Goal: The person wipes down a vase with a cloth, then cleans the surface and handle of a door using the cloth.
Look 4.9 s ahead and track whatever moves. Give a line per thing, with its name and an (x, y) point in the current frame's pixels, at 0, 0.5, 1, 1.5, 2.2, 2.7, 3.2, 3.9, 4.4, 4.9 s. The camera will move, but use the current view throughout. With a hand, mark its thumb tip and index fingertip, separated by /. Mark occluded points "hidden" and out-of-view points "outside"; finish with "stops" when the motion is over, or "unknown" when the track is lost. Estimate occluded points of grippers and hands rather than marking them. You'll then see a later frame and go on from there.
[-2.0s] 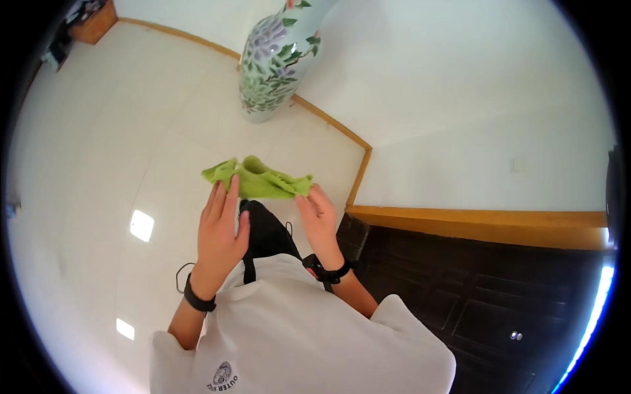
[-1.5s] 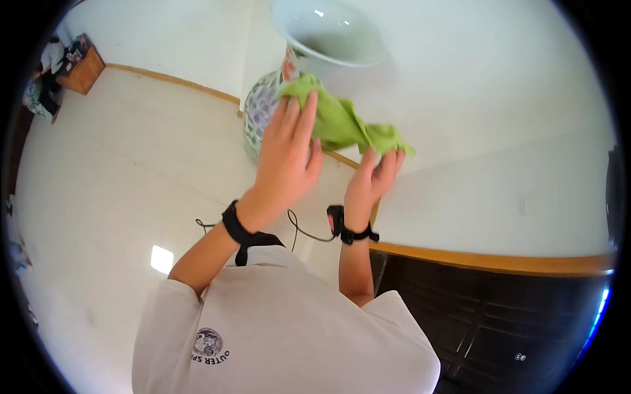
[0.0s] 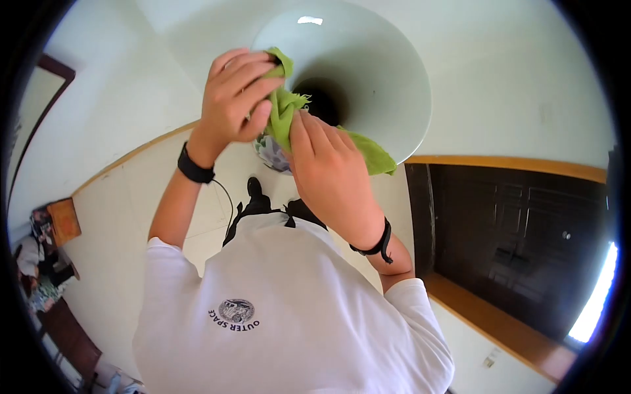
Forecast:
green cleaning cloth: (288, 110) (376, 188) (338, 175) (318, 168) (342, 156) (356, 123) (358, 116) (333, 162) (284, 165) (279, 129)
left hand: (270, 97)/(276, 78) (347, 221)/(369, 207) (307, 188)/(309, 161) (323, 171)/(301, 160) (350, 177)/(333, 156) (371, 153)/(368, 133) (373, 147)/(370, 128) (327, 187)/(322, 168) (267, 145)/(268, 136) (274, 126)/(269, 107)
right hand: (298, 152)/(300, 123) (383, 187)/(391, 172) (316, 174)/(324, 152) (320, 177)/(324, 170) (331, 166)/(343, 154) (344, 129)/(348, 119) (343, 120)/(349, 106) (330, 177)/(336, 164) (296, 181)/(299, 163) (276, 173)/(271, 155)

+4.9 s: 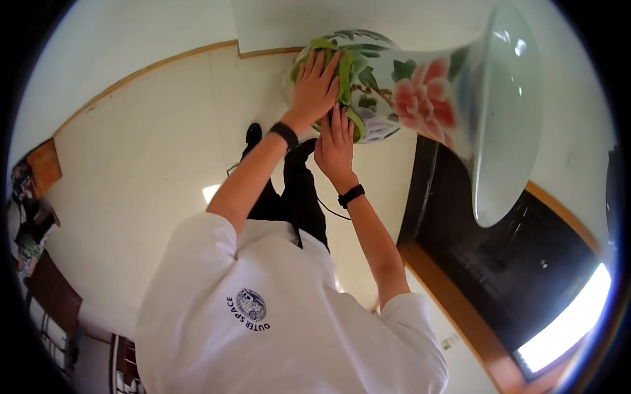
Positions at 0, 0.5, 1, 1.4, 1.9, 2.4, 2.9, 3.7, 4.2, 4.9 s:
green cleaning cloth: (344, 84) (315, 88) (324, 94) (361, 106) (399, 122) (380, 129) (398, 116) (378, 128) (389, 131) (423, 243)
left hand: (337, 79)/(339, 53) (315, 79)/(308, 64) (312, 73)/(302, 58) (349, 164)/(352, 146) (392, 150)/(406, 138) (384, 155)/(391, 139) (407, 148)/(409, 130) (376, 157)/(386, 140) (382, 150)/(392, 137) (424, 247)/(430, 239)
right hand: (324, 136)/(325, 112) (317, 131)/(308, 116) (323, 142)/(313, 122) (350, 163)/(353, 152) (395, 133)/(396, 124) (361, 139)/(364, 133) (379, 114)/(382, 106) (356, 122)/(363, 118) (376, 130)/(379, 124) (419, 244)/(422, 237)

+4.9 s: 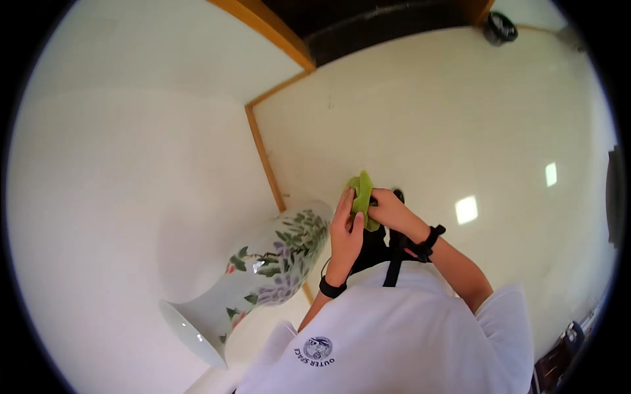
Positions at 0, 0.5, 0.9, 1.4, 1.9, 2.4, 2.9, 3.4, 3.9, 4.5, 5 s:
green cleaning cloth: (363, 199) (350, 65) outside hidden hidden hidden hidden hidden hidden hidden hidden
left hand: (360, 214)/(352, 190) (341, 73)/(333, 54) outside unknown
right hand: (365, 207)/(356, 198) (355, 70)/(347, 65) outside unknown

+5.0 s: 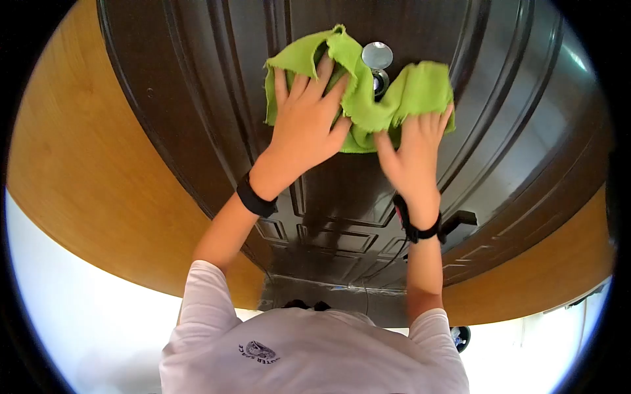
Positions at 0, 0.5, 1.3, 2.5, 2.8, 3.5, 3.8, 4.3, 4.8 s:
green cleaning cloth: (363, 103) (352, 146) (366, 133) (326, 143) (287, 168) (309, 205) (357, 176) (399, 182) (443, 215)
left hand: (343, 114)/(348, 77) (326, 156)/(328, 143) (355, 149)/(360, 124) (301, 151)/(281, 137) (273, 164)/(247, 145) (297, 209)/(284, 194) (342, 181)/(336, 165) (372, 194)/(371, 180) (433, 222)/(435, 205)
right hand: (380, 134)/(396, 104) (385, 162)/(385, 149) (390, 175)/(396, 156) (357, 182)/(367, 158) (315, 196)/(320, 183) (327, 223)/(327, 212) (369, 193)/(375, 180) (418, 195)/(425, 188) (448, 228)/(459, 214)

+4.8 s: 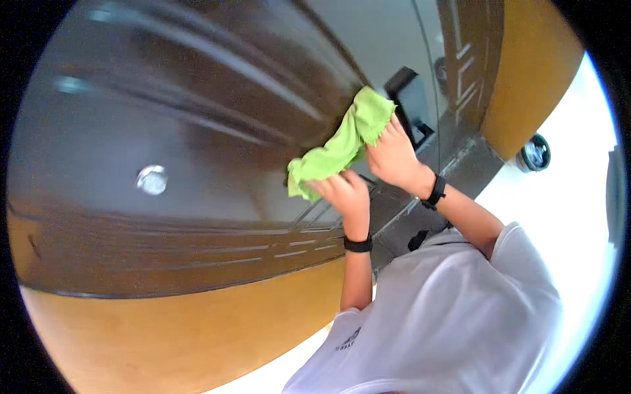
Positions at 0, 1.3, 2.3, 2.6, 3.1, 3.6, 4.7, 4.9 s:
green cleaning cloth: (342, 148) (430, 153) (430, 159) (435, 167) (424, 168) (423, 159) (278, 130) (257, 79)
left hand: (344, 167)/(318, 153) (423, 156)/(417, 154) (423, 156)/(417, 149) (424, 162)/(420, 155) (415, 159)/(416, 153) (405, 165)/(405, 149) (272, 179)/(227, 168) (219, 130)/(161, 107)
right hand: (370, 149)/(360, 120) (428, 162)/(428, 165) (542, 309)/(567, 282) (551, 303)/(569, 279) (420, 187)/(428, 178) (443, 162)/(445, 161) (345, 95)/(338, 68) (357, 11)/outside

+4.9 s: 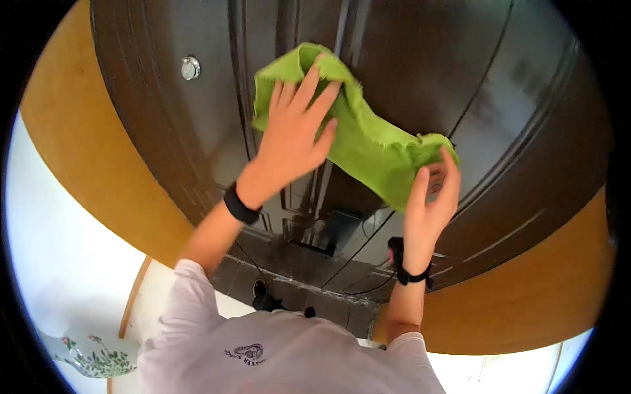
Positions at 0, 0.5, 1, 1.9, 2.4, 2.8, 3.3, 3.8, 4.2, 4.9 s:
green cleaning cloth: (363, 133) (496, 68) (505, 77) (584, 95) (564, 149) (493, 169) (429, 225) (434, 246) (452, 246) (450, 243)
left hand: (326, 119)/(335, 80) (475, 34)/outside (482, 74)/(516, 40) unknown
right hand: (421, 171)/(439, 153) (507, 130)/(547, 122) (518, 132)/(541, 113) (588, 131)/(599, 122) (541, 187)/(550, 182) (512, 191)/(523, 176) (447, 221)/(471, 208) (438, 243)/(457, 238) (459, 254)/(476, 246) (451, 252)/(465, 243)

